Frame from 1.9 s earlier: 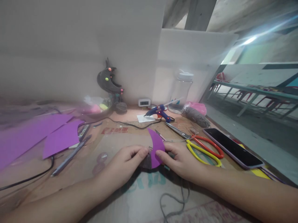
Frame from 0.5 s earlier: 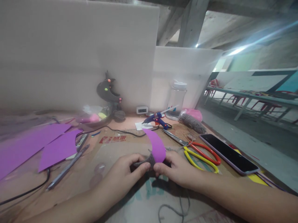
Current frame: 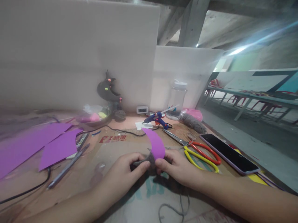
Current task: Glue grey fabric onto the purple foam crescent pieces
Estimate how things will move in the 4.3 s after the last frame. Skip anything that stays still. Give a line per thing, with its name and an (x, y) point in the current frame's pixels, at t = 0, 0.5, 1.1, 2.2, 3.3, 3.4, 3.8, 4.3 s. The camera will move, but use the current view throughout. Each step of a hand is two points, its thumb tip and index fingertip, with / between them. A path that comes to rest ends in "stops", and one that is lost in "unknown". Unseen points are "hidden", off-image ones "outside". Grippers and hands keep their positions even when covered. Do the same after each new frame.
purple foam crescent partly wrapped in grey: (157, 151) (155, 149) (157, 150) (153, 174) (149, 166) (149, 166) stops
left hand: (149, 162)/(146, 173) (149, 161)/(146, 172) (150, 165)/(147, 174) (144, 154)/(144, 161) (140, 147)/(137, 160) (140, 147)/(137, 159) (138, 145)/(136, 155) (139, 147)/(136, 159)
right hand: (154, 161)/(157, 170) (156, 150)/(160, 164) (152, 160)/(157, 166) (157, 157)/(150, 143) unknown

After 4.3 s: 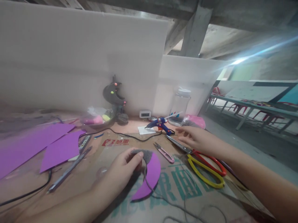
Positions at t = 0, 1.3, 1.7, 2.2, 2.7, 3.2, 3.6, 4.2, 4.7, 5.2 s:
purple foam crescent partly wrapped in grey: (153, 172) (154, 173) (153, 172) (153, 173) (152, 171) (151, 178) (150, 174) (149, 176) (148, 178) (147, 179)
blue hot glue gun: (158, 123) (163, 117) (187, 138) (189, 159) (188, 160) (183, 176) (181, 177) (182, 174) (181, 178) (181, 178)
right hand: (178, 138)/(174, 130) (161, 124)/(160, 126) (178, 145)/(175, 146) (180, 163)/(177, 164) (180, 166)/(178, 166) (174, 182)/(176, 177) (174, 185)/(172, 178) (174, 182)/(177, 180) (172, 184)/(176, 183) (172, 186)/(177, 185)

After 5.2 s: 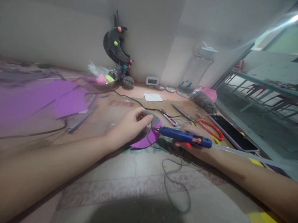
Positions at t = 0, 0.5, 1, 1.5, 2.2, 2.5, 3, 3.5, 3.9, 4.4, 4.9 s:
blue hot glue gun: (184, 136) (184, 136) (184, 136) (186, 135) (187, 133) (187, 132) (188, 130) (188, 127) (193, 121) (188, 89) (156, 86)
right hand: (175, 141)/(178, 141) (174, 141)/(178, 141) (173, 141)/(178, 141) (176, 138)/(180, 139) (178, 137)/(185, 139) (178, 136)/(184, 138) (179, 133)/(186, 136) (179, 131)/(182, 129) (185, 125)/(185, 127) (186, 95)/(185, 95) (155, 89)/(156, 95)

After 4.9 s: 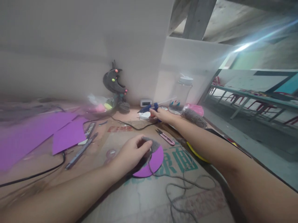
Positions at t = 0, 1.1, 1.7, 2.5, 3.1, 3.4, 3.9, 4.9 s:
purple foam crescent partly wrapped in grey: (155, 159) (152, 147) (153, 153) (153, 155) (153, 155) (154, 156) (154, 159) (156, 166)
blue hot glue gun: (150, 108) (156, 110) stops
grey yarn strand: (183, 180) (182, 179) (176, 180) stops
left hand: (152, 141)/(149, 147) (146, 132)/(144, 139) (149, 137)/(148, 144) (150, 139)/(148, 145) (149, 138)/(147, 144) (149, 139)/(148, 145) (151, 141)/(149, 147) (155, 147)/(153, 152)
right hand: (149, 111)/(151, 116) (161, 155)/(165, 152) (165, 151)/(164, 152) (161, 155)/(156, 142) (165, 148)/(164, 149) (166, 145)/(165, 150) (164, 144)/(164, 145) (163, 144)/(163, 146)

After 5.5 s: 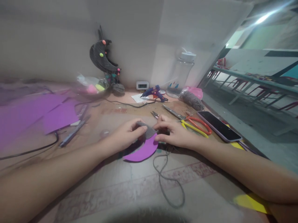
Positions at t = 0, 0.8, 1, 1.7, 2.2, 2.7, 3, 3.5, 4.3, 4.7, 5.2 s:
purple foam crescent partly wrapped in grey: (149, 146) (146, 141) (147, 139) (146, 137) (147, 137) (146, 137) (146, 136) (146, 136) (155, 135) (154, 142) (153, 140)
right hand: (153, 138)/(151, 133) (151, 133)/(155, 137) (154, 127)/(157, 136) (163, 117)/(159, 118) (160, 119)/(158, 122) (162, 117)/(162, 124) (158, 121)/(156, 131) (156, 126)/(153, 128) (163, 112)/(163, 117) (176, 101)/(176, 110) (155, 134)/(149, 122)

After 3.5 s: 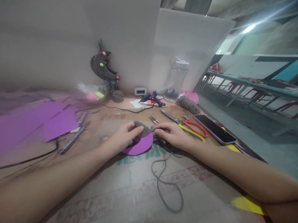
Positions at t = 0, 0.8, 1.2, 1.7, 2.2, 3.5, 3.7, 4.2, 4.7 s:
purple foam crescent partly wrapped in grey: (144, 141) (153, 139) (153, 146) (152, 145) (145, 143) stops
left hand: (145, 127)/(140, 134) (145, 128)/(141, 135) (146, 132)/(143, 138) (146, 131)/(145, 135) (145, 128)/(140, 136) (148, 132)/(145, 138) (148, 133)/(144, 138) (149, 135)/(146, 141) (149, 136)/(146, 141)
right hand: (154, 131)/(151, 133) (160, 117)/(161, 121) (172, 106)/(173, 115) (153, 138)/(147, 127) (152, 135)/(150, 130) (151, 137)/(151, 138) stops

